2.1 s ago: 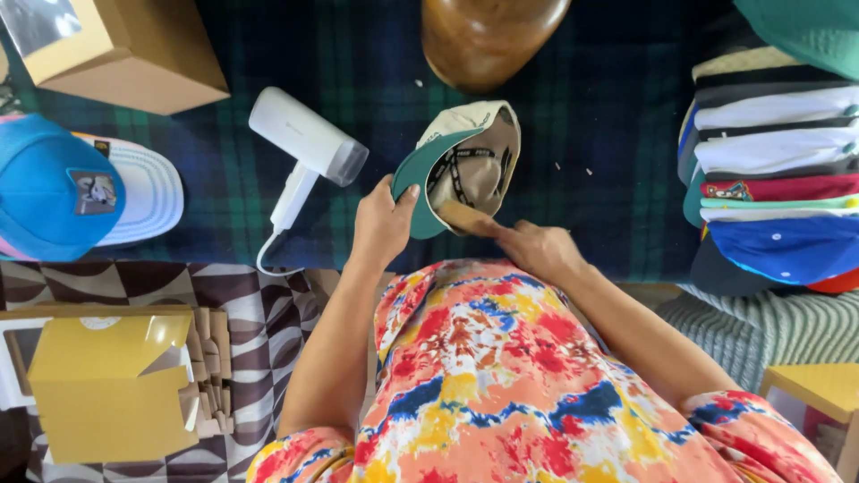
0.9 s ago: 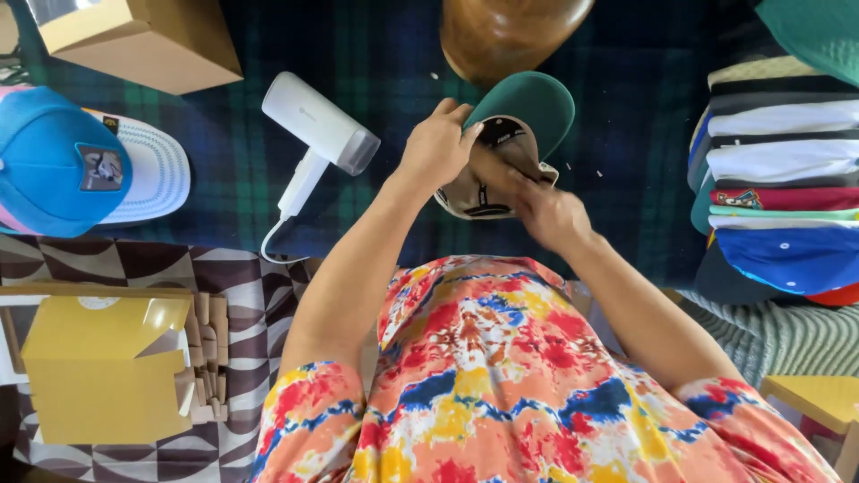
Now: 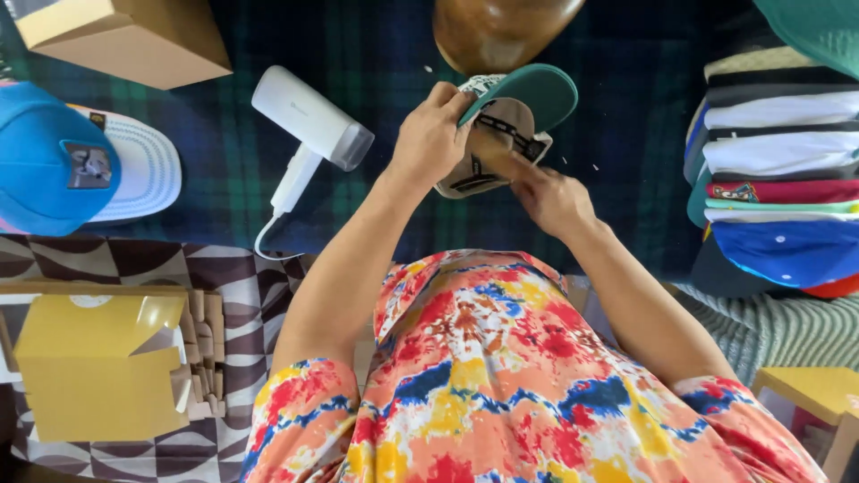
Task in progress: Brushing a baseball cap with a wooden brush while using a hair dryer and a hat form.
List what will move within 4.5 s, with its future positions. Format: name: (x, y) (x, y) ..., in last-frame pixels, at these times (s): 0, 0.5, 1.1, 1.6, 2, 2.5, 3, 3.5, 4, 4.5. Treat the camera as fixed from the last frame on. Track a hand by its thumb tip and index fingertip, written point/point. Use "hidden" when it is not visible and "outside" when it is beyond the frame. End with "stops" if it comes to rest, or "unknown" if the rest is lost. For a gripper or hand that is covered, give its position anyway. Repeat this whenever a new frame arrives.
cream baseball cap with green brim: (503, 130) (499, 143) (510, 134) (506, 129) (519, 139) (514, 144) (519, 131) (510, 138) (515, 132) (515, 132)
wooden brush: (497, 156) (479, 196) (481, 197) (480, 196) (501, 201) (475, 219) (510, 168) (503, 172) (479, 190) (514, 172)
left hand: (470, 120)/(474, 98) (472, 119)/(470, 111) (480, 120)/(483, 104) (477, 120)/(477, 100) (498, 126)/(500, 107) (494, 114)/(501, 102) (494, 114)/(504, 99) (496, 110)/(502, 99) (502, 101)/(514, 87) (500, 108)/(506, 92)
right hand: (517, 186)/(511, 154) (509, 214)/(516, 205) (505, 215)/(508, 201) (491, 217)/(498, 205) (523, 224)/(529, 207) (500, 235)/(488, 213) (524, 199)/(522, 170) (529, 201)/(519, 175) (502, 215)/(502, 194) (528, 211)/(534, 175)

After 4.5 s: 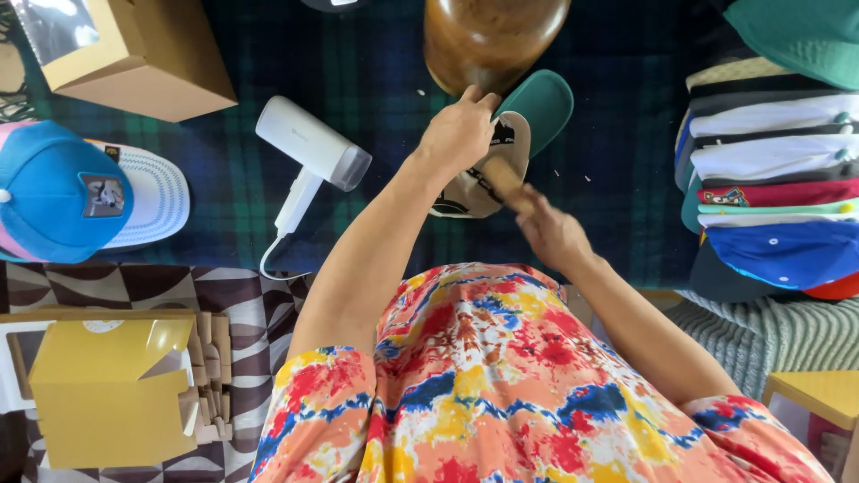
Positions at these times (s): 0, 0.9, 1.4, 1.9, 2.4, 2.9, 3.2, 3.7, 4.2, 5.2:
cream baseball cap with green brim: (506, 145) (505, 146) (519, 139) (502, 146) (496, 160) (498, 161) (499, 158) (492, 146) (473, 144) (458, 152)
wooden brush: (507, 184) (486, 204) (508, 176) (479, 188) (516, 157) (467, 229) (461, 203) (467, 203) (478, 158) (459, 226)
left hand: (490, 123)/(495, 107) (487, 124)/(494, 109) (504, 128)/(513, 105) (489, 122)/(486, 106) (503, 105)/(502, 111) (502, 116)/(498, 108) (499, 121)/(496, 112) (490, 110)/(478, 105) (448, 120)/(445, 110) (426, 123)/(419, 112)
right hand: (522, 221)/(527, 186) (510, 236)/(509, 222) (518, 202)/(523, 169) (483, 208)/(488, 195) (530, 189)/(532, 152) (497, 240)/(481, 230) (486, 220)/(490, 204) (497, 230)/(494, 224) (483, 186)/(493, 170) (484, 242)/(487, 239)

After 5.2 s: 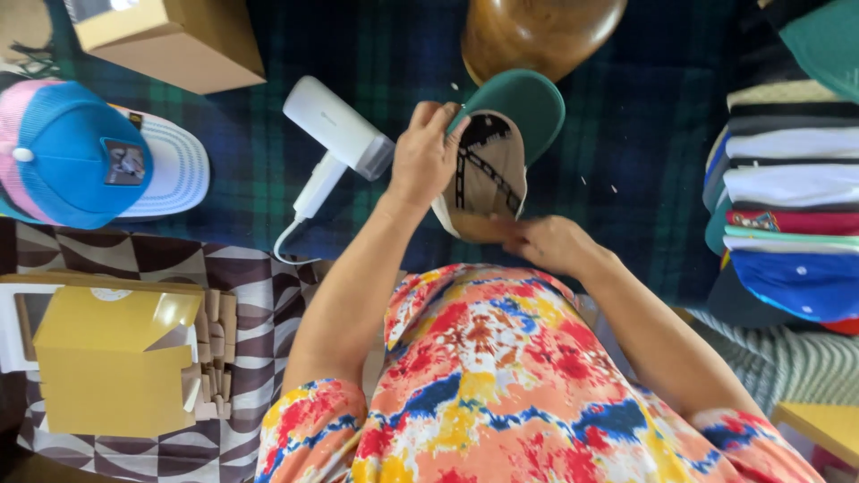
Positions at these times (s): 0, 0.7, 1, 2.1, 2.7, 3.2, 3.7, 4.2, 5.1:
cream baseball cap with green brim: (494, 154) (511, 158) (512, 157) (516, 148) (509, 154) (522, 166) (505, 166) (525, 177) (514, 166)
wooden brush: (483, 228) (484, 220) (512, 188) (519, 156) (574, 183) (594, 161) (559, 151) (558, 162) (508, 181)
left hand: (465, 121)/(458, 109) (492, 130)/(497, 116) (495, 131)/(500, 119) (500, 110)/(495, 102) (455, 196)/(442, 177) (449, 212)/(447, 204) (454, 226)/(440, 213) (469, 219)/(464, 213) (475, 219)/(465, 210)
right hand: (507, 247)/(510, 243) (506, 229)/(510, 217) (518, 216)/(529, 207) (532, 194)/(538, 168) (581, 222)/(595, 197) (601, 192)/(615, 167) (562, 183)/(575, 170) (575, 188)/(575, 157) (530, 206)/(527, 202)

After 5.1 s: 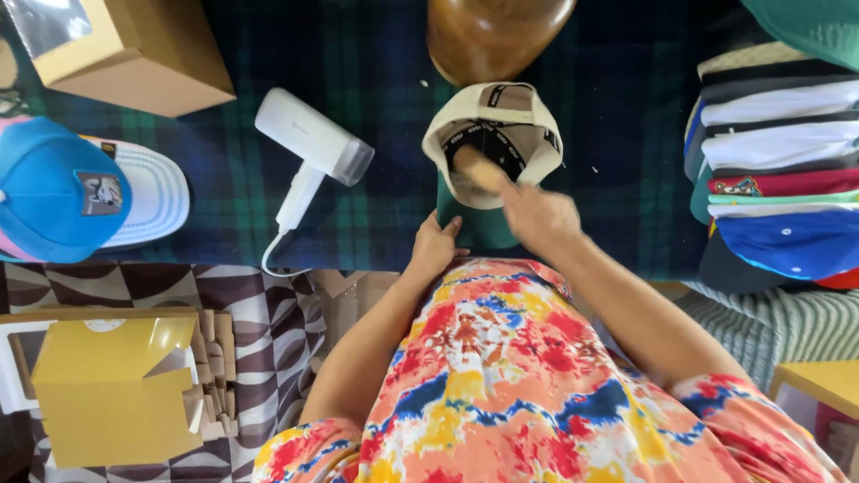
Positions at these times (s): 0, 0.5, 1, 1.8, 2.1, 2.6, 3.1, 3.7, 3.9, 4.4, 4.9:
cream baseball cap with green brim: (491, 158) (503, 162) (490, 146) (490, 172) (483, 174) (494, 169) (489, 169) (483, 174) (488, 179) (489, 177) (486, 169)
wooden brush: (485, 174) (534, 134) (478, 187) (529, 149) (494, 171) (529, 155) (482, 200) (492, 178) (535, 160) (489, 202) (519, 176)
left hand: (458, 215)/(448, 207) (461, 219)/(455, 213) (459, 211)/(449, 204) (450, 227)/(439, 215) (444, 218)/(438, 211) (452, 211)/(446, 202) (441, 220)/(435, 211) (437, 218)/(428, 206) (440, 221)/(428, 207) (440, 217)/(436, 208) (429, 203)/(427, 190)
right hand: (508, 197)/(506, 194) (539, 158)/(547, 144) (499, 216)/(488, 195) (540, 165)/(546, 155) (527, 196)/(529, 193) (539, 186)/(545, 188) (502, 225)/(507, 234) (523, 205)/(526, 201) (529, 171)/(549, 182) (508, 218)/(522, 221) (531, 210)/(546, 214)

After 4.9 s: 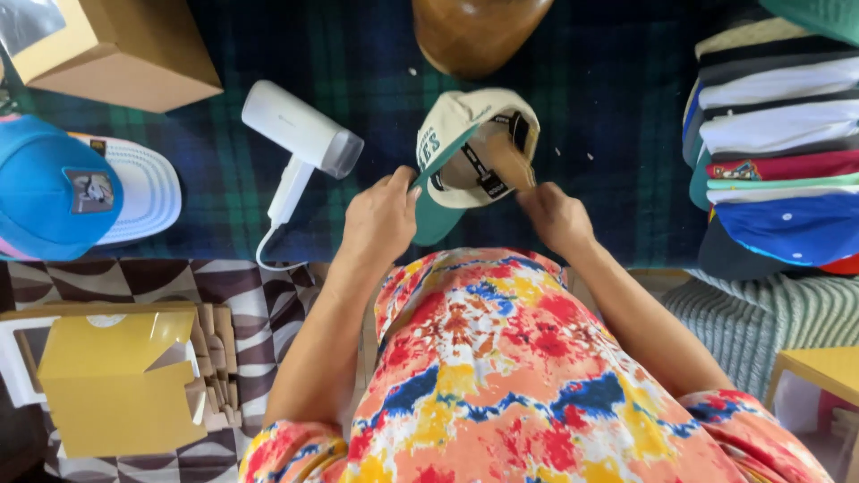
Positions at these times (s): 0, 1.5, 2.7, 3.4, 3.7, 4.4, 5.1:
cream baseball cap with green brim: (472, 158) (468, 152) (489, 137) (506, 113) (513, 116) (505, 126) (507, 125)
wooden brush: (510, 164) (485, 166) (478, 212) (511, 154) (506, 167) (519, 151) (503, 159)
left hand: (415, 194)/(413, 181) (419, 200)/(408, 194) (463, 100)/(455, 111) (473, 92)/(486, 90) (491, 93)/(500, 89) (496, 97)/(504, 87) (486, 93)/(496, 90)
right hand: (523, 199)/(539, 203) (516, 189)/(512, 188) (504, 226)/(516, 226) (532, 188)/(528, 185) (525, 185)/(539, 184) (532, 179)/(552, 185) (523, 188)/(516, 186)

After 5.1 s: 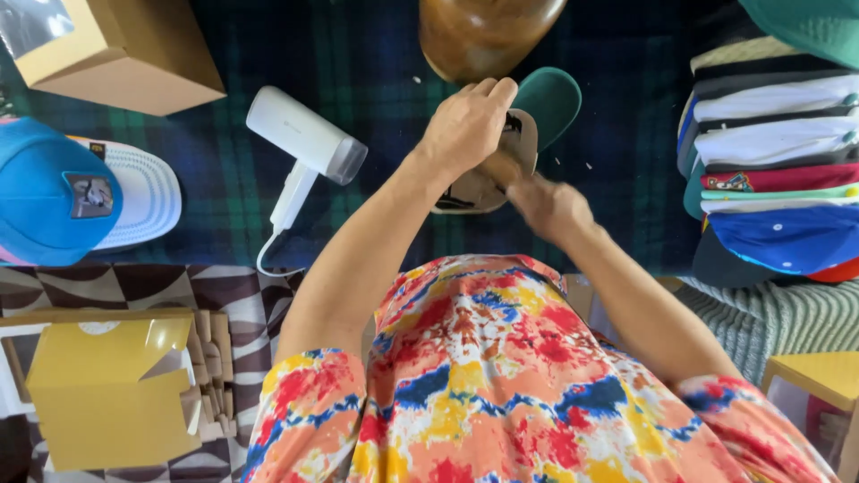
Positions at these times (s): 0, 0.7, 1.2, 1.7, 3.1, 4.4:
cream baseball cap with green brim: (513, 140) (511, 147) (482, 166) (488, 158) (474, 170) (490, 144)
wooden brush: (505, 170) (471, 211) (475, 184) (459, 236) (517, 157) (455, 167)
left hand: (493, 108)/(503, 106) (497, 112)/(506, 109) (489, 104)/(479, 108) (491, 90)/(483, 103) (423, 216)/(414, 203) (448, 210)/(438, 194)
right hand: (524, 200)/(517, 197) (509, 239)/(489, 232) (511, 212)/(497, 201) (486, 249)/(486, 248) (535, 190)/(545, 189) (479, 200)/(477, 182)

